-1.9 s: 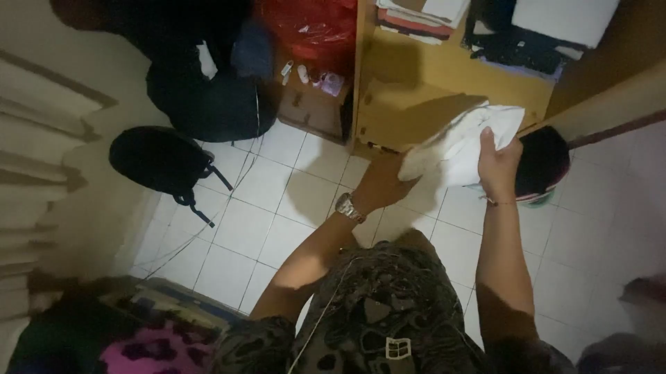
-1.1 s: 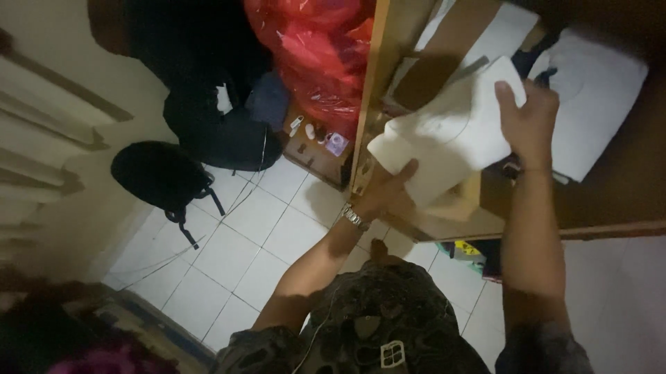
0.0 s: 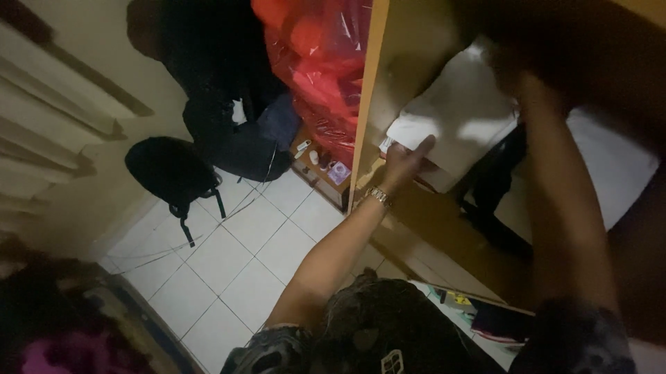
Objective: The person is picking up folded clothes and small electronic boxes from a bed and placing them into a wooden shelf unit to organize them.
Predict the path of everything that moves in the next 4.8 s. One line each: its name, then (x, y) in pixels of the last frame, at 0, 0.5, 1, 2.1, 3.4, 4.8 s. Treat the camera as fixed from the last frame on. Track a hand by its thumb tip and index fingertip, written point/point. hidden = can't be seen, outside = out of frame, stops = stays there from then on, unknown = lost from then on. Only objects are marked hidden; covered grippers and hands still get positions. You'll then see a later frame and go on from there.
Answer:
folded white garment: (458, 112) (463, 110) (460, 120) (447, 141) stops
left hand: (435, 138)/(429, 157) (460, 174)/(454, 142) (453, 185)/(450, 144) (372, 291)/(376, 269) outside outside
right hand: (488, 55)/(494, 51) (474, 92)/(484, 81) (471, 100)/(483, 77) (384, 296)/(391, 283) outside outside

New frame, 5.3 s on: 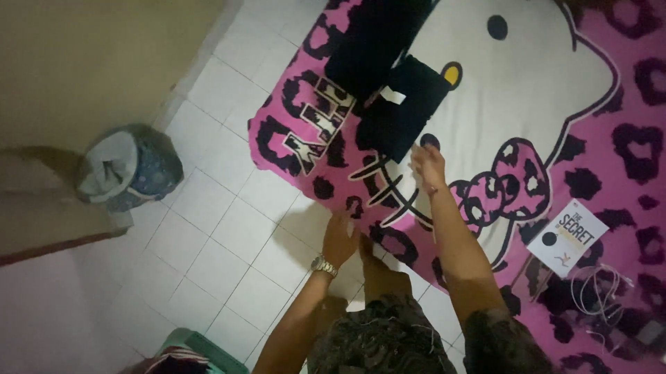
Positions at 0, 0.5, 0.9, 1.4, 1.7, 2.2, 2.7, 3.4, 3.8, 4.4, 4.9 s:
folded black garment with white tag: (404, 108) (403, 107) (401, 106) (336, 188) (289, 249) outside outside outside outside outside outside
left hand: (358, 222)/(355, 205) (357, 214)/(355, 196) (349, 217)/(346, 200) (306, 235)/(310, 220) (276, 299)/(267, 284) outside outside outside outside outside outside
right hand: (417, 149)/(422, 142) (420, 113)/(428, 116) (400, 112)/(403, 112) (357, 200)/(350, 192) (314, 258)/(302, 248) outside outside outside outside outside outside

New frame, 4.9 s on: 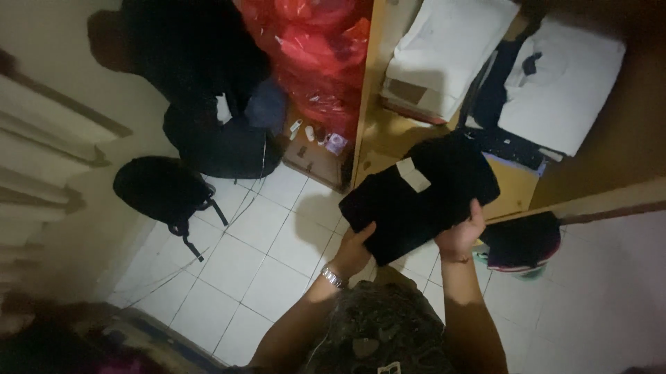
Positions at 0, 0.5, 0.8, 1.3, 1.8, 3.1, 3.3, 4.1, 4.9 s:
folded black garment with white tag: (419, 197) (455, 80) (456, 36) (446, 38) (442, 39) (433, 43) stops
left hand: (364, 222)/(364, 210) (393, 132)/(397, 125) (417, 76)/(406, 80) (414, 71)/(405, 73) (408, 69)/(405, 66) (426, 154)/(421, 121) (419, 188)/(417, 160) (433, 329)/(433, 307) outside
right hand: (472, 192)/(460, 183) (525, 52)/(503, 48) outside (497, 11)/(491, 22) (483, 1)/(490, 15) (430, 85)/(441, 55) (419, 153)/(423, 127) (459, 363)/(454, 349) outside

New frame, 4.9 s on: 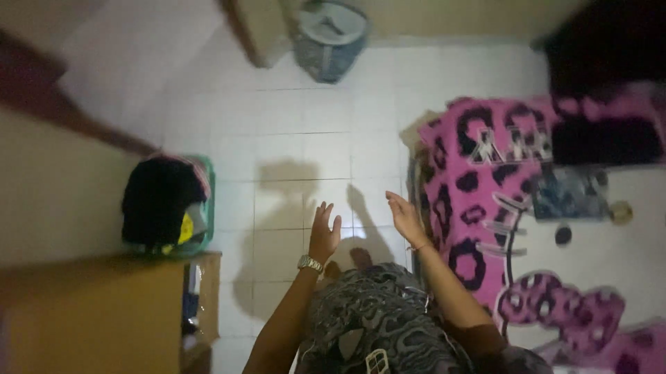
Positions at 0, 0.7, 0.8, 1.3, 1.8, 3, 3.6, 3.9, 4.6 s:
folded leaf-print garment: (570, 193) (570, 193) (570, 193) (570, 193) (570, 193) (516, 185) (341, 239) (295, 277) (231, 306)
left hand: (339, 217)/(332, 203) (406, 254)/(406, 243) (416, 257)/(415, 246) (460, 244)/(454, 236) (480, 216)/(473, 210) (437, 231)/(426, 225) (340, 267)/(313, 261) (295, 313)/(271, 308) (213, 347)/(203, 342)
right hand: (393, 198)/(386, 193) (471, 290)/(463, 279) (478, 294)/(470, 284) (533, 268)/(526, 261) (566, 222)/(563, 223) (518, 194)/(522, 192) (354, 255)/(354, 245) (313, 300)/(302, 278) (245, 253)/(229, 263)

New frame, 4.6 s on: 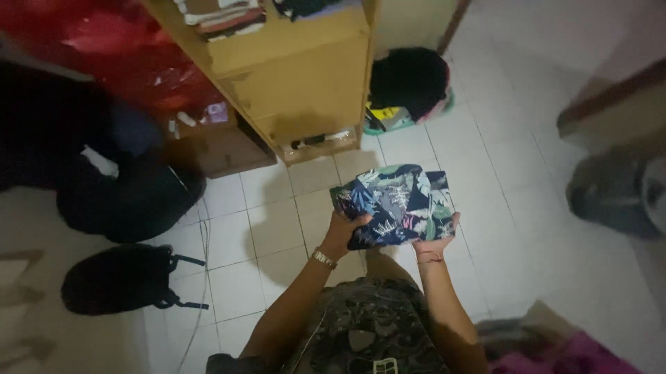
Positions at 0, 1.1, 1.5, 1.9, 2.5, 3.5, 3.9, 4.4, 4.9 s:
folded leaf-print garment: (393, 206) (338, 125) (269, 69) outside outside outside outside outside outside
left hand: (383, 211)/(363, 192) (323, 130)/(296, 127) (260, 91)/(235, 79) (197, 0)/(208, 9) outside outside outside outside outside
right hand: (455, 208)/(433, 193) (360, 96)/(355, 83) (302, 62)/(295, 30) outside outside outside outside outside outside

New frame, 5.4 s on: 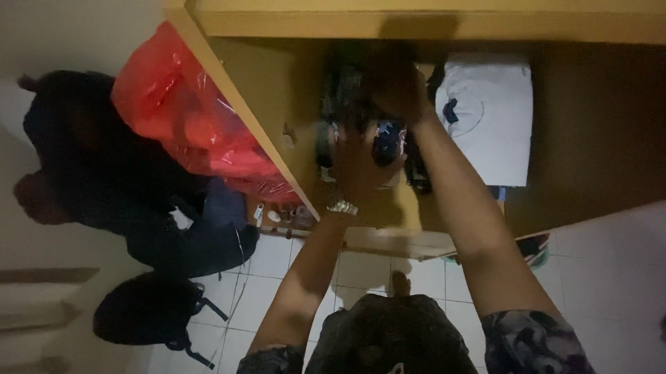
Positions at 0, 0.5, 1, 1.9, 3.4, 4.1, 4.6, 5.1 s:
left hand: (405, 156)/(375, 119) (402, 170)/(382, 135) (383, 208)/(363, 177) (395, 187)/(365, 149) (345, 168)/(357, 173) (363, 161)/(376, 188) (380, 189)/(389, 186) (386, 193)/(368, 176)
right hand: (372, 79)/(376, 65) (374, 76)/(378, 76) (378, 167)/(391, 139) (371, 144)/(384, 118) (400, 96)/(396, 98) (410, 98)/(403, 98) (392, 81)/(403, 60) (395, 92)/(406, 51)

